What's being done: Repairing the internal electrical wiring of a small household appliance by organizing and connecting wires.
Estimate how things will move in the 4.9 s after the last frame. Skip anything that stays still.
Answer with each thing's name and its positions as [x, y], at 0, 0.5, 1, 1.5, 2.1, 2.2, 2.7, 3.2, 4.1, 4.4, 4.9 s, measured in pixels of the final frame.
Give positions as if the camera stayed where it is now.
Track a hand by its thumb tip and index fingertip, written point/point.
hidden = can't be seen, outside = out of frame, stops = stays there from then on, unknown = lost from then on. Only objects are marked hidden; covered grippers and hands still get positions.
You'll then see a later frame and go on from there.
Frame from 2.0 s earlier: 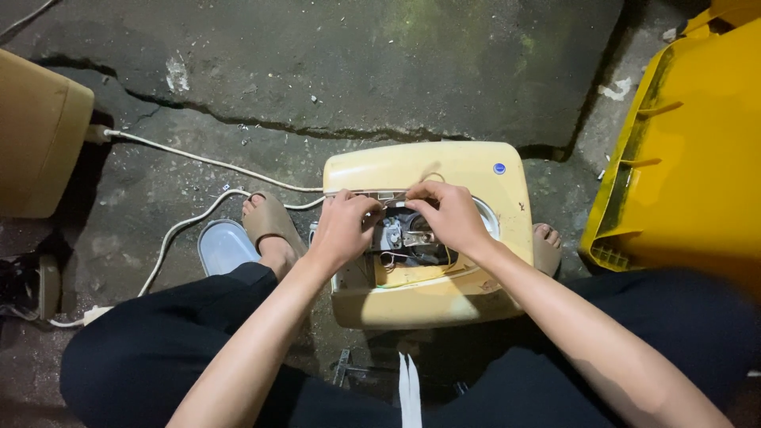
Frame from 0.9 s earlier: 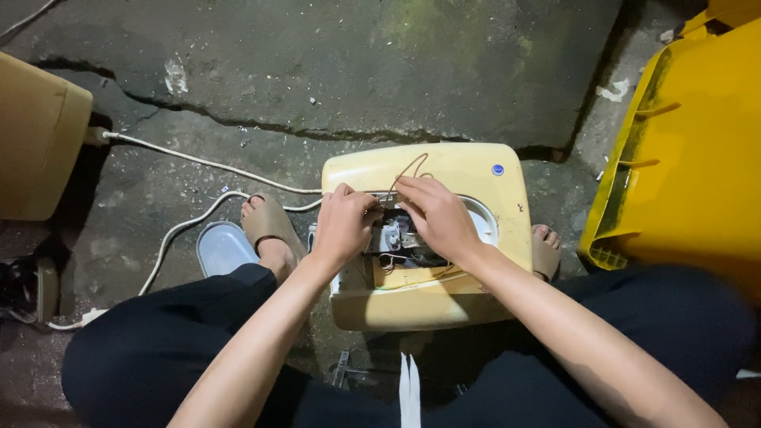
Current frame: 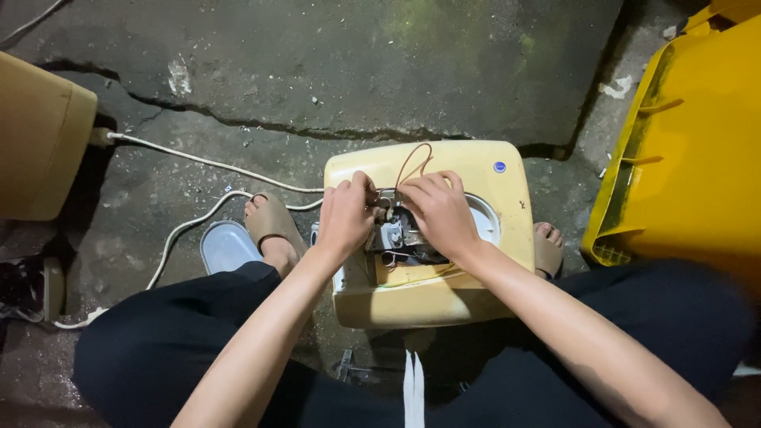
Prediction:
left hand: [380, 210]/[371, 195] [380, 212]/[371, 195] [381, 216]/[371, 195] [378, 216]/[370, 196] [380, 263]/[378, 182] [383, 251]/[375, 182] [386, 252]/[379, 189] [382, 258]/[378, 186] stops

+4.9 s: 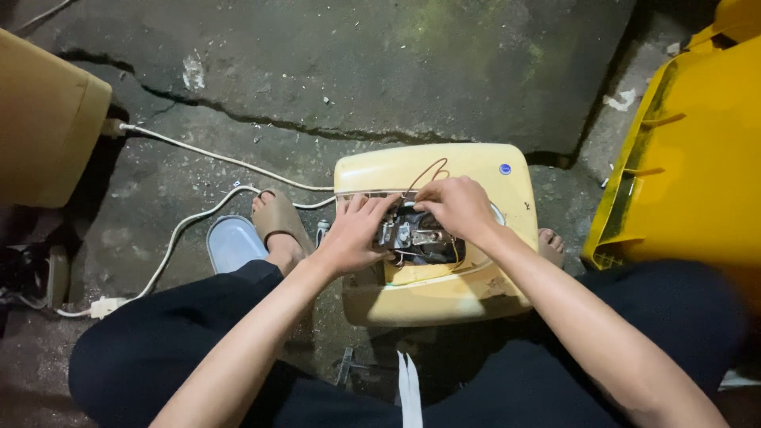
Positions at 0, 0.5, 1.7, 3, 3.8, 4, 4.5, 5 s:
left hand: [391, 258]/[397, 193] [393, 249]/[397, 197] [393, 249]/[391, 213] [386, 237]/[371, 230] [377, 238]/[377, 222] [379, 239]/[373, 223] [383, 241]/[379, 225] [384, 243]/[379, 220]
right hand: [417, 207]/[414, 201] [421, 212]/[416, 205] [428, 220]/[424, 224] [430, 222]/[423, 218] [429, 219]/[423, 220] [428, 219]/[424, 220] [428, 222]/[425, 221] [430, 225]/[427, 225]

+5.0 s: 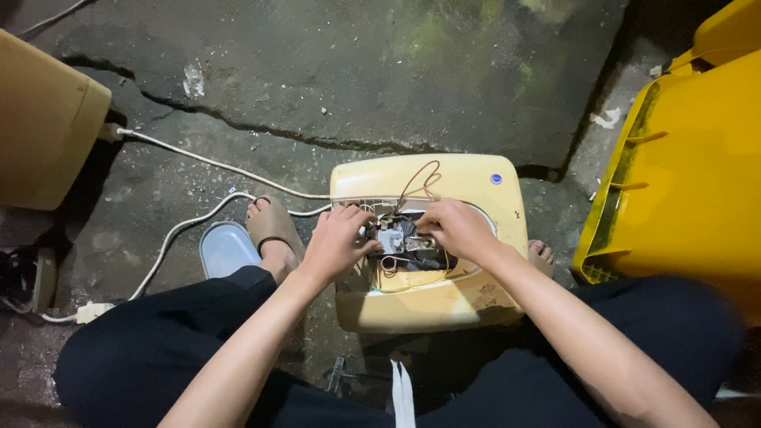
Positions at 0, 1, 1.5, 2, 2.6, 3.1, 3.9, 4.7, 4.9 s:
thin copper wire: [424, 177] [421, 177] [434, 182] [445, 182] [442, 184] [442, 185] [443, 185] [447, 186] [449, 187]
left hand: [379, 247]/[374, 225] [384, 237]/[370, 232] [381, 238]/[389, 205] [391, 215]/[395, 215] [390, 217]/[395, 217] [397, 216]/[397, 214] [390, 220]/[393, 216] [383, 218]/[392, 220] [394, 238]/[397, 219]
right hand: [424, 230]/[420, 231] [400, 190]/[408, 190] [421, 196]/[421, 196] [427, 193]/[428, 193] [436, 191]/[441, 194] [447, 205]/[450, 199] [450, 206]/[455, 198] [460, 207]/[451, 195] [459, 211]/[450, 196]

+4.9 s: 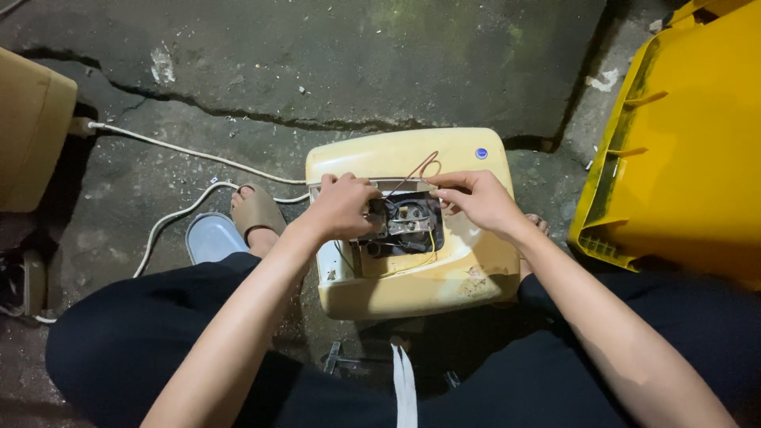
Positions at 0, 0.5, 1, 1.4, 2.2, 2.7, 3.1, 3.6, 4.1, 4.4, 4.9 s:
left hand: [374, 223]/[377, 203] [379, 249]/[375, 200] [378, 250]/[374, 200] [377, 247]/[375, 200] [381, 248]/[380, 194] [378, 248]/[378, 198] [378, 247]/[376, 198] [379, 245]/[376, 202] [374, 248]/[375, 199] stops
right hand: [438, 192]/[429, 176] [434, 190]/[430, 177] [434, 190]/[430, 177] [433, 191]/[429, 177] [432, 194]/[427, 180] [431, 194]/[427, 180] [431, 195]/[426, 181] [430, 193]/[425, 181] [431, 193]/[423, 185] [422, 203]/[412, 197] [413, 207]/[416, 195]

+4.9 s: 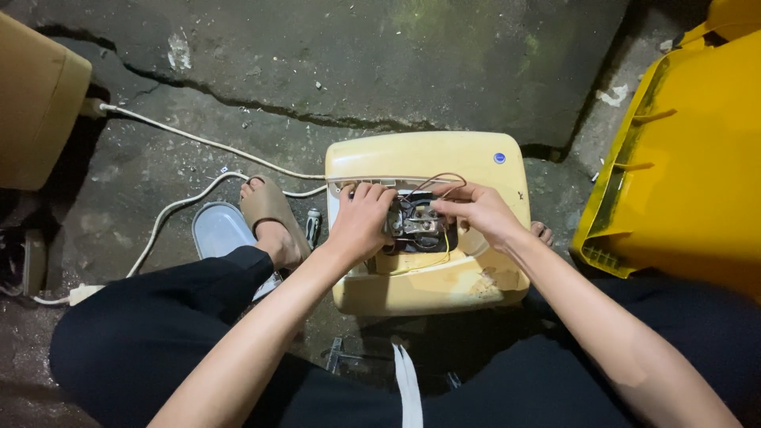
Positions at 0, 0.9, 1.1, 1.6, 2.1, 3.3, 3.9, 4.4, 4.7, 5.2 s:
thin copper wire: [446, 178] [453, 182] [452, 194] [445, 195] [444, 196] [444, 198] hidden hidden hidden [439, 197]
left hand: [389, 243]/[394, 195] [397, 238]/[402, 191] [410, 222]/[423, 197] [415, 216]/[427, 204] [417, 222]/[430, 207] [414, 200]/[435, 195] [442, 210]/[447, 194] [441, 211]/[444, 196] [429, 205]/[434, 191] [381, 232]/[379, 222]
right hand: [434, 206]/[437, 195] [443, 208]/[436, 199] [448, 211]/[434, 202] [447, 215]/[435, 206] [450, 215]/[443, 208] [446, 218]/[438, 214] [460, 213]/[457, 190] [464, 214]/[459, 205] [466, 227]/[458, 205] [465, 230]/[457, 204]

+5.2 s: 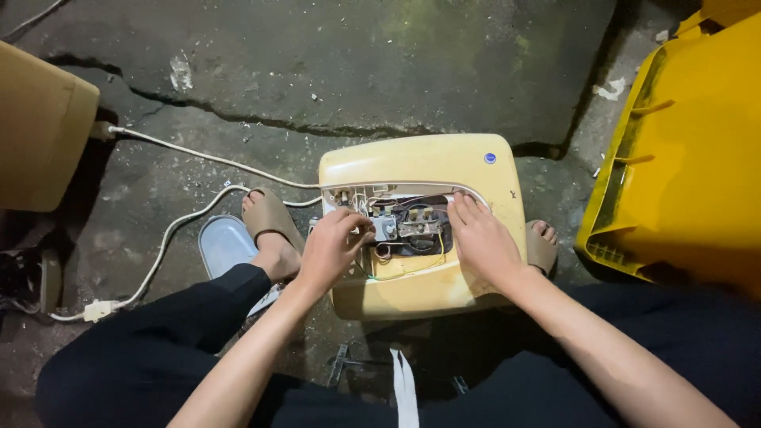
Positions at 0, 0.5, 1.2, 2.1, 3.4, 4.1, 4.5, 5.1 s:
thin copper wire: [430, 199] [421, 197] [424, 197] [426, 196] [437, 195] [447, 189] stops
left hand: [372, 235]/[370, 225] [371, 237]/[368, 230] [371, 235]/[371, 230] [369, 229]/[369, 213] [365, 256]/[369, 241] [375, 255]/[370, 249] [375, 255]/[373, 243] [364, 221]/[356, 211]

